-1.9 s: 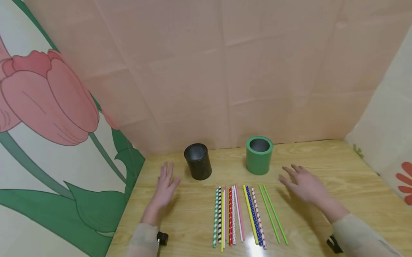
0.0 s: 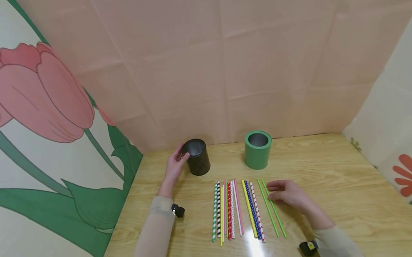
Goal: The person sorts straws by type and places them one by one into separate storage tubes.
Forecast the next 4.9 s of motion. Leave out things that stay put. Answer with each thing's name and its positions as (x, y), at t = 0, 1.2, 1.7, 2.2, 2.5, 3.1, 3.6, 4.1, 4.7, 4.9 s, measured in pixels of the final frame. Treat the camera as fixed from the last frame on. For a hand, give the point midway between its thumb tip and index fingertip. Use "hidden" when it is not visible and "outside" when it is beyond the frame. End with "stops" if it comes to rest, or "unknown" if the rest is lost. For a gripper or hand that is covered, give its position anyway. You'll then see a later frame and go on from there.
plain green straw: (274, 208) (274, 208) (275, 208) (276, 208) (276, 206) (277, 198) (277, 189) (269, 176) (246, 155) (240, 151)
right hand: (276, 191) (274, 192) (275, 192) (278, 193) (278, 190) (281, 180) (281, 170) (276, 159) (258, 142) (255, 139)

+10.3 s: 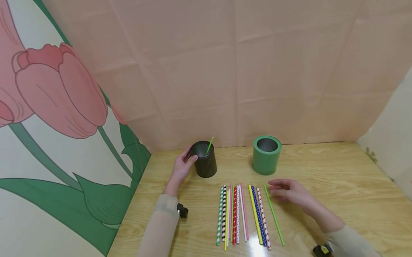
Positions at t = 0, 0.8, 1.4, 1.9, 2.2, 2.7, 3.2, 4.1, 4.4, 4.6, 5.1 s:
plain green straw: (274, 215) (274, 215) (274, 215) (274, 215) (274, 215) (277, 215) (280, 214) (281, 204) (277, 201) (274, 197) (262, 187)
right hand: (278, 188) (279, 194) (279, 196) (278, 198) (276, 200) (277, 200) (279, 200) (284, 187) (279, 182) (277, 179) (269, 168)

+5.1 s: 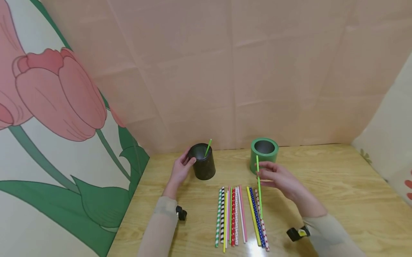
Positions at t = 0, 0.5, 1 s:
plain green straw: (259, 188) (253, 180) (244, 170)
right hand: (266, 169) (261, 162) (254, 155)

